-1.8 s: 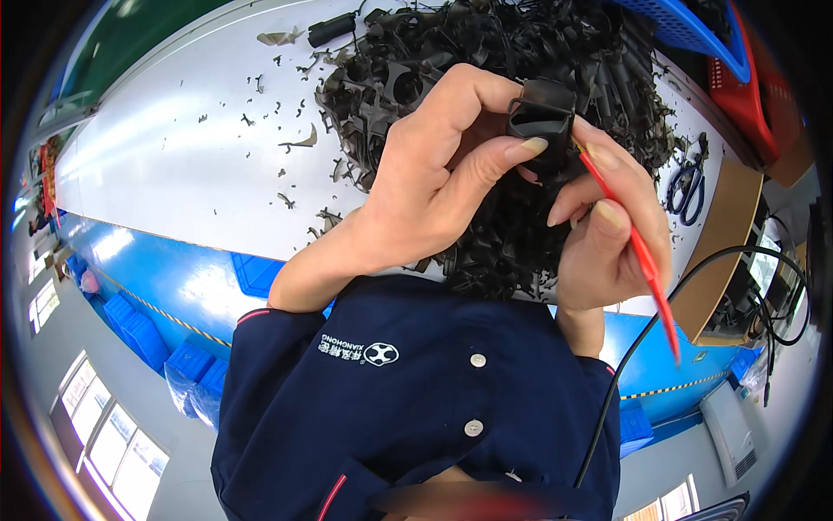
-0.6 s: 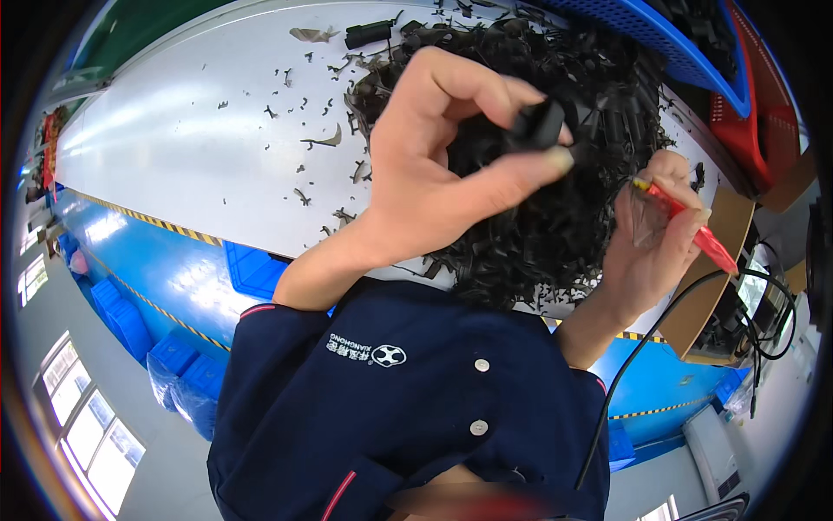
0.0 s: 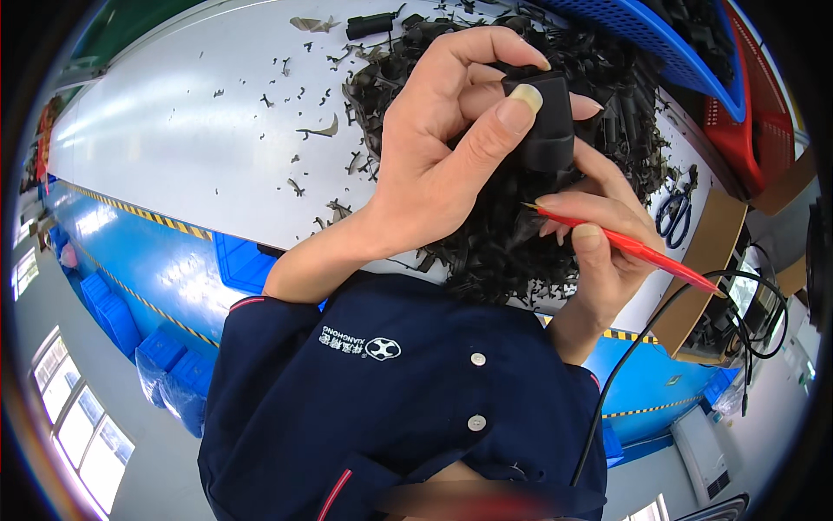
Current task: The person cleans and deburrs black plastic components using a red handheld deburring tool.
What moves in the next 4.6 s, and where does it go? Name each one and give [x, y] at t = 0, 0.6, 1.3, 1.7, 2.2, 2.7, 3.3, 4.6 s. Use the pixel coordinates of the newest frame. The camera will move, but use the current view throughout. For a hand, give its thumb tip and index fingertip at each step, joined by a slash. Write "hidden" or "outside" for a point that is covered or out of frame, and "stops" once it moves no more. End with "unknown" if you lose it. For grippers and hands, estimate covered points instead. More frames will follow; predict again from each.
red deburring tool: [625, 245] [665, 220] [668, 237] [706, 261] [678, 253] [678, 271] [673, 222] [690, 249]
black plastic connector sleeve: [544, 120] [543, 171] [520, 86] [566, 174] [578, 191] [574, 184] [572, 176] [595, 223]
left hand: [531, 109]/[534, 57] [558, 182]/[552, 149] [524, 102]/[517, 64] [552, 164]/[567, 130] [553, 200]/[574, 152] [550, 194]/[571, 153] [541, 183]/[571, 144] [551, 246]/[566, 176]
right hand: [565, 230]/[558, 200] [627, 184]/[614, 174] [622, 195]/[617, 171] [706, 261]/[678, 194] [688, 240]/[639, 211] [647, 218]/[625, 194] [669, 204]/[634, 197] [657, 222]/[635, 203]

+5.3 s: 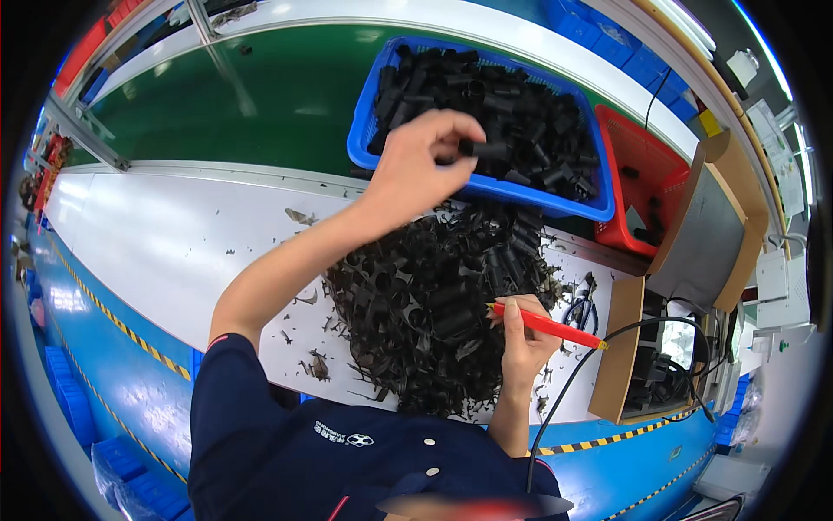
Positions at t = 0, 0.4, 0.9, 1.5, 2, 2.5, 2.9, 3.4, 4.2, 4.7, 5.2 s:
red deburring tool: [547, 326] [549, 334] [572, 328] [573, 321] [550, 324] [518, 335] [532, 335] [520, 344] [534, 336] [524, 297] [551, 330]
black plastic connector sleeve: [482, 150] [538, 79] hidden hidden hidden hidden hidden hidden hidden hidden hidden
black plastic connector sleeve: hidden hidden hidden [454, 305] [458, 306] [473, 299] [446, 297] [454, 303] [461, 351] [411, 318] [432, 298]
left hand: [470, 161]/[476, 138] [530, 84]/[534, 76] [519, 201]/[506, 192] [443, 290]/[460, 279] [443, 325]/[457, 294] [428, 318]/[443, 272] [450, 318]/[449, 287] [452, 321]/[446, 289] [477, 373]/[470, 342] [438, 330]/[439, 294] [440, 301]/[438, 272]
right hand: [510, 304]/[503, 300] [517, 306]/[512, 301] [556, 299]/[543, 292] [577, 308]/[548, 300] [541, 309]/[513, 303] [488, 339]/[474, 335] [510, 331]/[493, 312] [482, 323]/[480, 306] [505, 285]/[509, 282] [488, 279]/[489, 278] [552, 317]/[522, 307]

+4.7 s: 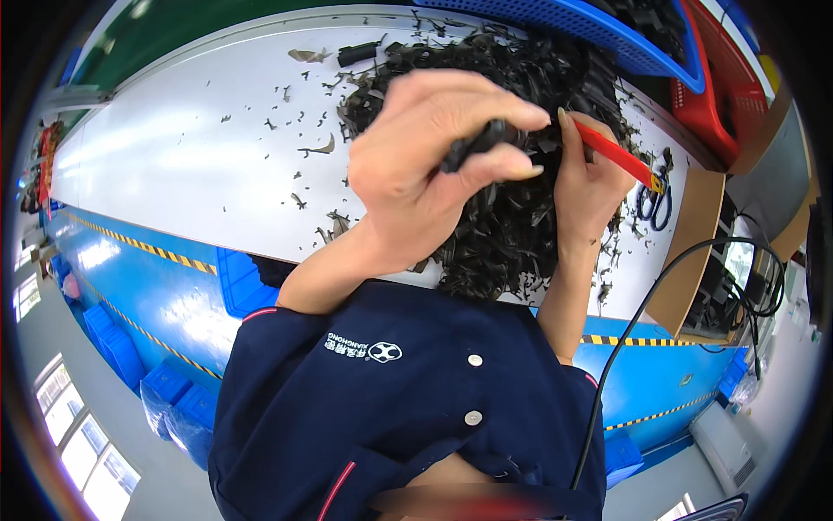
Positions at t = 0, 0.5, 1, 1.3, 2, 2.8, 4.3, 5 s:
red deburring tool: [613, 152] [668, 201] [638, 196] [635, 196] [639, 205] [660, 224] [635, 208] [630, 179]
black plastic connector sleeve: [479, 143] [508, 122] [524, 135] [529, 139] [533, 140] [520, 162] [534, 160] [539, 157]
left hand: [529, 163]/[522, 112] [521, 124]/[514, 86] [540, 157]/[528, 103] [539, 171]/[529, 108] [542, 162]/[537, 114] [497, 99]/[526, 141] [516, 178]/[534, 136] [513, 175]/[531, 141]
right hand: [567, 121]/[569, 120] [670, 182]/[630, 159] [623, 177]/[593, 159] [619, 178]/[590, 157] [591, 166]/[593, 152] [651, 215]/[619, 190] [586, 166]/[580, 157] [624, 162]/[589, 160]

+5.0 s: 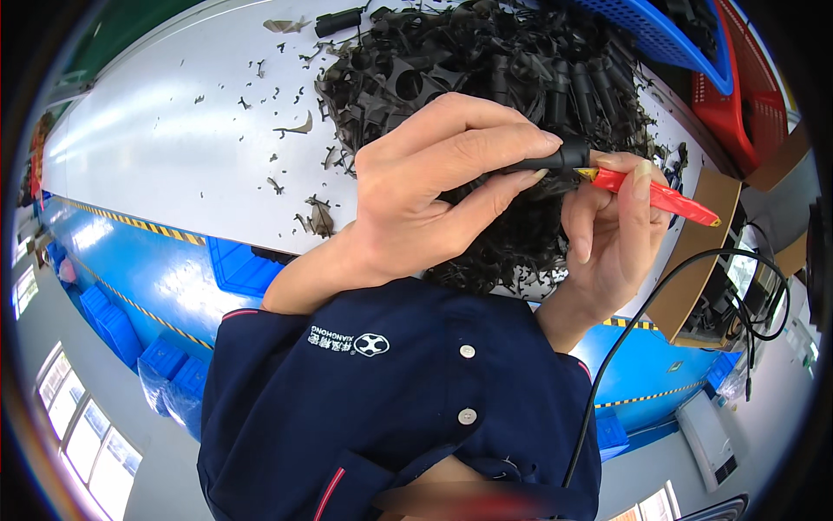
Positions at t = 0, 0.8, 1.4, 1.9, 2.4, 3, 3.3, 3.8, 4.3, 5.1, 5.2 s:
red deburring tool: [651, 194] [652, 216] [661, 215] [642, 208] [659, 195] [676, 208] [693, 204] [735, 209] [757, 226] [729, 122] [726, 123]
black plastic connector sleeve: [547, 156] [551, 169] [537, 185] [542, 158] [513, 25] hidden hidden hidden hidden hidden hidden
black plastic connector sleeve: hidden hidden hidden hidden hidden hidden hidden [563, 123] [645, 161] [590, 139] [585, 141]
left hand: [513, 172]/[539, 138] [502, 180]/[532, 162] [519, 216]/[528, 151] [521, 169]/[544, 139] [535, 17]/outside unknown
right hand: [646, 173]/[605, 164] [609, 147]/[604, 137] [633, 181]/[607, 167] [595, 186]/[563, 175] [613, 145]/[592, 139] [642, 155]/[623, 150] [684, 162]/[657, 144] [735, 162]/[705, 121] [744, 120]/[737, 92] [679, 46]/[641, 31] [677, 46]/[638, 31]

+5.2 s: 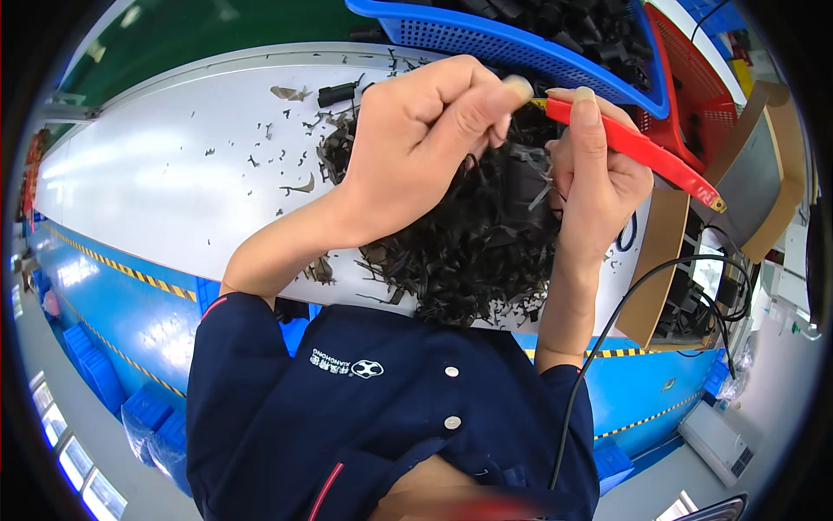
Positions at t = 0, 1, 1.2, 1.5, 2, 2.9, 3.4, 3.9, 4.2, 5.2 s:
red deburring tool: [633, 146] [628, 241] [690, 190] [678, 155] [680, 214] [596, 201] [618, 207] [616, 209] [586, 266] [515, 193]
black plastic connector sleeve: [526, 185] [539, 158] [563, 201] [574, 222] [554, 188] [532, 177] [533, 182] [520, 184] [524, 198] [462, 92]
left hand: [506, 96]/[495, 130] [531, 167]/[531, 102] [529, 211]/[550, 133] [546, 240]/[570, 152] [534, 239]/[546, 150] [463, 112]/[488, 59] [528, 178]/[521, 154] [519, 187]/[522, 162] [524, 194]/[524, 180] [487, 97]/[516, 100]
right hand: [587, 100]/[561, 95] [604, 173]/[589, 142] [689, 151]/[647, 119] [665, 115]/[630, 98] [673, 177]/[639, 157] [571, 196]/[551, 184] [626, 206]/[581, 184] [589, 192]/[573, 176] [557, 193]/[570, 174] [492, 175]/[499, 165]

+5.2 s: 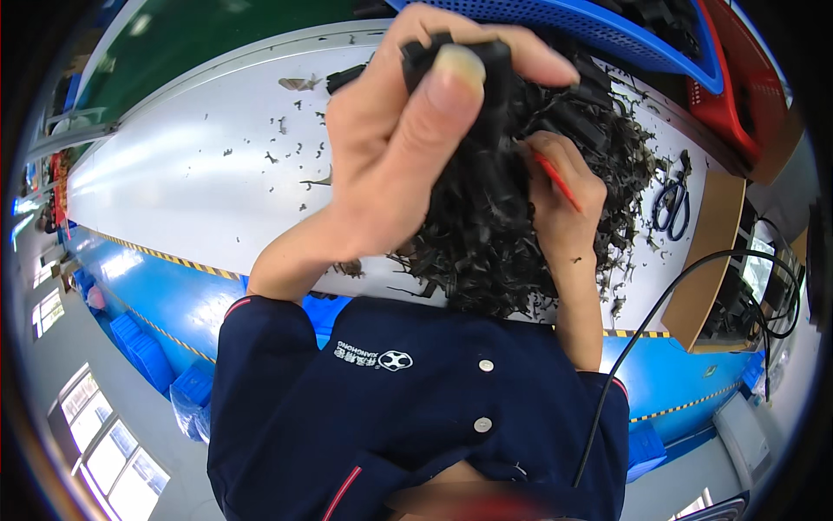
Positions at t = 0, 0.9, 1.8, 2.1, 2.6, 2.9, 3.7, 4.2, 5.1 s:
red deburring tool: [554, 180] [669, 257] [656, 283] [650, 227] [676, 240] [672, 247] [653, 227] [693, 288] [666, 237]
black plastic connector sleeve: [458, 78] [559, 153] [561, 175] [550, 193] [565, 184] [568, 188] [569, 217] [567, 186] [569, 204]
left hand: [481, 91]/[541, 79] [546, 145]/[560, 99] [557, 182]/[567, 150] [539, 193]/[546, 165] [548, 184]/[566, 137] [551, 193]/[571, 143] [558, 213]/[570, 187] [552, 152]/[579, 158] [554, 220]/[576, 166]
right hand: [528, 158]/[535, 148] [677, 251]/[626, 208] [605, 188]/[620, 178] [598, 154]/[607, 151] [693, 230]/[637, 222] [681, 240]/[628, 218] [586, 159]/[592, 157] [694, 279]/[656, 227] [675, 225]/[622, 209]

